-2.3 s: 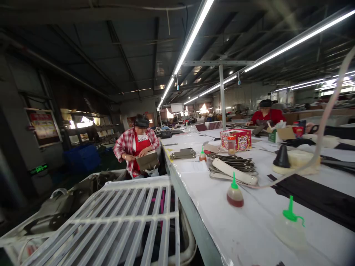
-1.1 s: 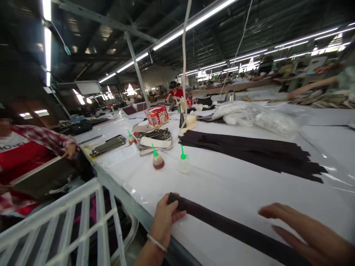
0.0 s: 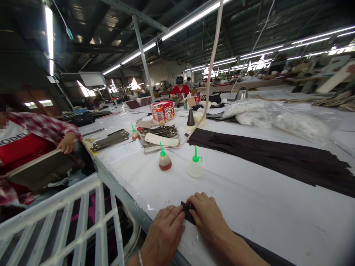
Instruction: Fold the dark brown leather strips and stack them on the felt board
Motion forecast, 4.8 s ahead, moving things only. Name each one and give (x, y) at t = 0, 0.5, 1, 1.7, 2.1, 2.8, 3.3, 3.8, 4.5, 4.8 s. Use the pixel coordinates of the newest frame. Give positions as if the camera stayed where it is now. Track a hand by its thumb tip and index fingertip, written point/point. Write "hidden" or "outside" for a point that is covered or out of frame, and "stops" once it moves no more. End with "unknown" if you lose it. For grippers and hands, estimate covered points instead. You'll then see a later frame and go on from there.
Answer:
dark brown leather strip: (247, 242) (245, 240) (244, 240) (242, 237) (242, 236) (250, 239) (253, 240) (256, 245) (279, 258) (288, 264)
left hand: (181, 225)/(188, 214) (180, 225)/(186, 213) (179, 224)/(185, 213) (178, 222)/(184, 212) (176, 223)/(184, 216) (178, 212)/(187, 206) (179, 218)/(195, 209) (179, 217)/(198, 214) (194, 220)/(213, 218) (215, 236)/(231, 231)
right hand: (196, 209)/(188, 208) (196, 211)/(186, 208) (196, 216)/(186, 215) (191, 219)/(182, 206) (193, 216)/(182, 201) (200, 219)/(196, 220) (201, 220)/(197, 221) (217, 229)/(212, 231) (244, 242)/(236, 245) (246, 245)/(237, 245)

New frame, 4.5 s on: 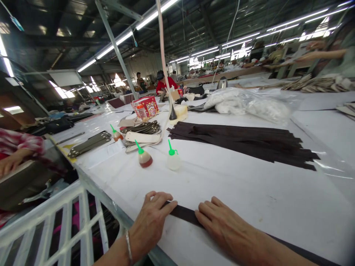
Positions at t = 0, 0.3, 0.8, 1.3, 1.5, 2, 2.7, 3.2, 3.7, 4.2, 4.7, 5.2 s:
dark brown leather strip: (233, 228) (240, 232) (251, 239) (267, 247) (267, 248) (280, 254) (270, 249) (252, 243) (248, 240) (238, 237) (240, 238) (242, 239)
left hand: (165, 210)/(182, 205) (184, 221)/(198, 213) (180, 223)/(200, 215) (187, 225)/(208, 217) (191, 224)/(216, 219) (224, 243)/(242, 231) (206, 236)/(212, 213) (186, 215)/(197, 203) (201, 226)/(216, 216) (200, 228)/(219, 219) (202, 227)/(227, 223) (209, 232)/(229, 227)
right hand: (209, 221)/(202, 225) (210, 223)/(203, 225) (235, 231)/(230, 238) (252, 239)/(240, 239) (263, 244)/(251, 245) (269, 249)/(253, 246) (268, 248)/(253, 251) (226, 231)/(224, 237) (234, 234)/(228, 237) (255, 243)/(247, 247) (275, 254)/(263, 255) (293, 262)/outside

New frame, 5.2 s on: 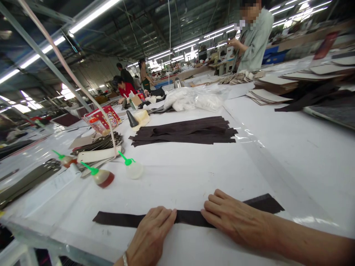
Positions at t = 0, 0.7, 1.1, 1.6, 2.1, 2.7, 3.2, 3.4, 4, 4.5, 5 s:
dark brown leather strip: (186, 217) (188, 223) (192, 223) (190, 222) (195, 222) (197, 221) (195, 222) (193, 222) (192, 223) (188, 222) (192, 224)
left hand: (163, 225)/(179, 211) (190, 220)/(202, 211) (194, 231)/(204, 220) (192, 241)/(202, 229) (177, 219)/(189, 212) (174, 228)/(192, 211) (174, 232)/(200, 213) (174, 231)/(200, 214) (212, 233)/(229, 221) (208, 232)/(232, 219) (219, 228)/(242, 216)
right hand: (215, 217)/(211, 225) (220, 220)/(219, 223) (215, 224)/(210, 218) (202, 202)/(204, 210) (206, 215)/(201, 220) (219, 223)/(211, 226) (230, 224)/(229, 232) (238, 227)/(238, 235) (242, 229)/(243, 233) (269, 234)/(264, 234) (288, 233)/(284, 239)

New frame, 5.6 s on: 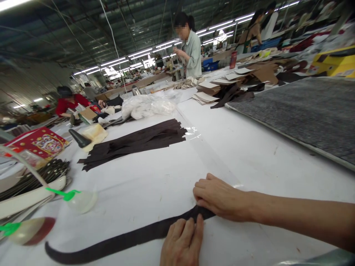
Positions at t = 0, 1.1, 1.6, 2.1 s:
dark brown leather strip: (147, 233) (147, 226) (147, 227) (150, 228)
left hand: (192, 233)/(200, 216) (173, 232)/(189, 209) (176, 230)/(197, 206) (180, 228)/(202, 207)
right hand: (199, 201)/(204, 205) (208, 207)/(213, 215) (217, 212)/(213, 214) (231, 211)/(223, 210)

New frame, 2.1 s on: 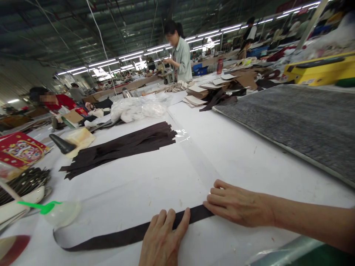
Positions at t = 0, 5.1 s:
dark brown leather strip: (136, 234) (122, 153)
left hand: (167, 231)/(189, 208) (74, 154)/(67, 157)
right hand: (214, 209)/(208, 208) (157, 141)/(154, 140)

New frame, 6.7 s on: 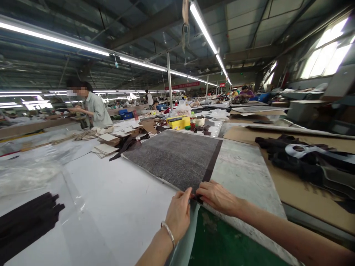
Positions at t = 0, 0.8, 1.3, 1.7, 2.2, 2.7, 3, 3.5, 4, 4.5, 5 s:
dark brown leather strip: (212, 163) (232, 151) (268, 128) (204, 195) outside outside hidden hidden hidden hidden hidden
left hand: (186, 206)/(193, 188) (196, 211)/(203, 201) (196, 212)/(200, 203) (110, 244)/(111, 227) unknown
right hand: (201, 196)/(199, 199) (258, 136)/(253, 143) (292, 89)/(283, 98) (124, 219)/(127, 227) outside unknown

